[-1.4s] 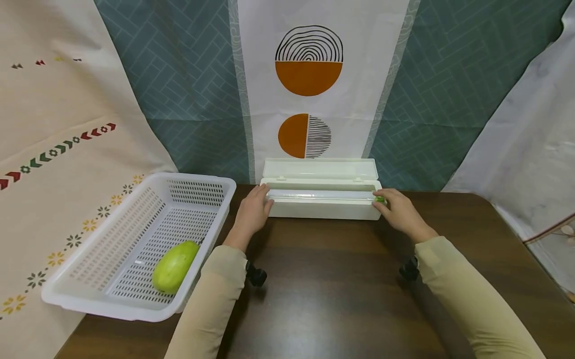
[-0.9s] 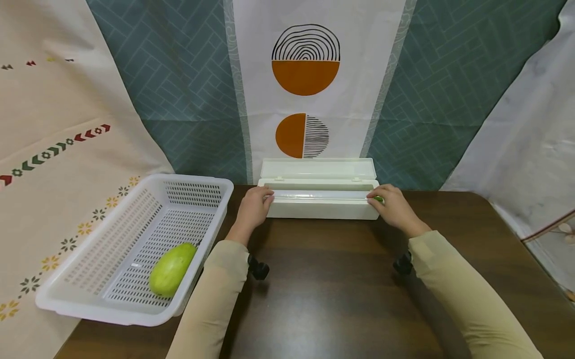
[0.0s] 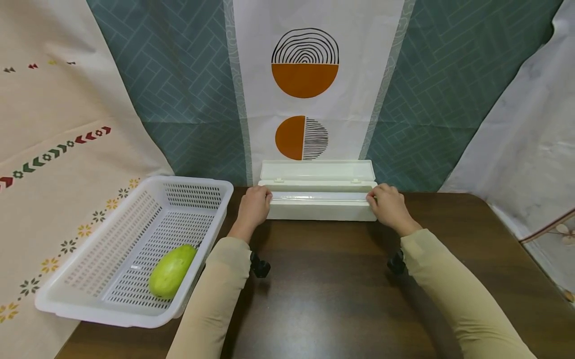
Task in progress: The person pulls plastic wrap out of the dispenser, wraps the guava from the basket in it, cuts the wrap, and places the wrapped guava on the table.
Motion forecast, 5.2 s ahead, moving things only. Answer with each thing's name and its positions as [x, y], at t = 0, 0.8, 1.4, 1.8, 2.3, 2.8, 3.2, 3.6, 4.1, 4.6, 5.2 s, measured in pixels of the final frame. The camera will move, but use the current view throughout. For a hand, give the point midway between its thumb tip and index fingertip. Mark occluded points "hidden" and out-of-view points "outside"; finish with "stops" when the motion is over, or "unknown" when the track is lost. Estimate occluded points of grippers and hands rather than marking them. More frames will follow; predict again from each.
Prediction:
left hand: [267, 196] [267, 196] [266, 195] [265, 195] [265, 193] [264, 191] [264, 189] [264, 187] [263, 185] stops
right hand: [367, 199] [364, 198] [364, 197] [366, 196] [367, 194] [369, 190] [370, 189] [371, 187] [372, 186] stops

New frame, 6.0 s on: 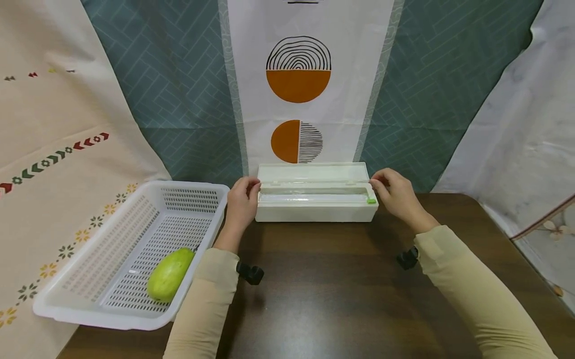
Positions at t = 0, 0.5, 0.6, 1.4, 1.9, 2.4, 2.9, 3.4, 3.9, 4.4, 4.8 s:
right hand: [370, 182] [371, 181] [371, 180] [373, 178] [374, 177] [375, 176] [376, 177] [377, 176] [378, 175] stops

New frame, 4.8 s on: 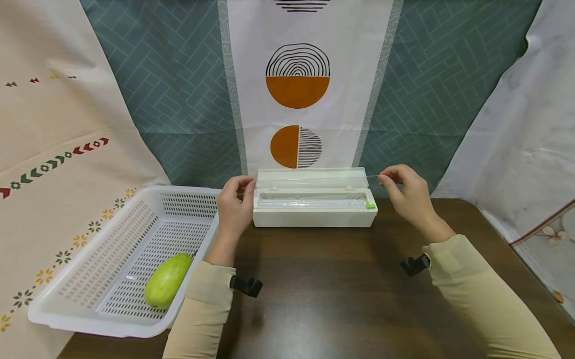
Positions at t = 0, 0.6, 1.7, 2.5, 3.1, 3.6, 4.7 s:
left hand: [250, 180] [249, 180] [249, 178] [247, 176] [244, 174] [242, 175] [241, 191]
right hand: [380, 178] [382, 175] [387, 174] [388, 174] [388, 174] [390, 174] [397, 195]

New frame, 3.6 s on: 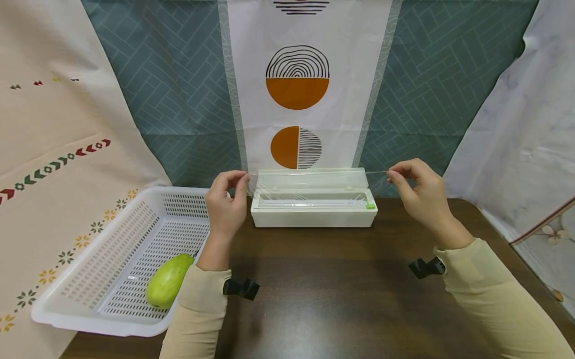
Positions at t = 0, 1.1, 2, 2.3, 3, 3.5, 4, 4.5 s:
clear plastic wrap: [315, 185] [318, 199] [320, 209] [320, 212] [321, 220] [322, 222] [321, 224] [321, 229]
left hand: [243, 175] [242, 192] [246, 205] [249, 207] [257, 215] [263, 222] [264, 227] [267, 233]
right hand: [389, 174] [396, 195] [395, 208] [391, 211] [387, 222] [386, 227] [384, 231] [380, 237]

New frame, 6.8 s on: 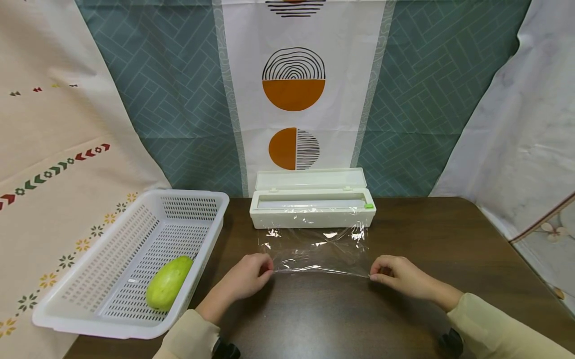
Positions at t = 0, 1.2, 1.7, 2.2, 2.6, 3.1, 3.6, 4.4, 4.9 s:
left hand: [269, 274] [270, 282] [271, 273] [268, 262] [265, 258] [257, 253] [246, 248] [227, 241] [213, 239]

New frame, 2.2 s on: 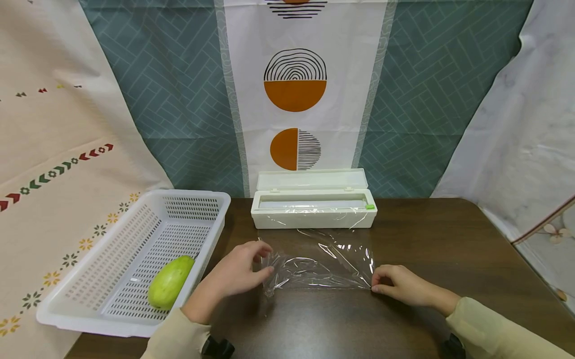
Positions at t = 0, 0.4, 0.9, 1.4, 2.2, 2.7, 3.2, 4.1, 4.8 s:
left hand: [269, 262] [266, 258] [258, 253] [247, 247] [228, 241] [215, 239] [201, 240] [185, 248] [175, 264]

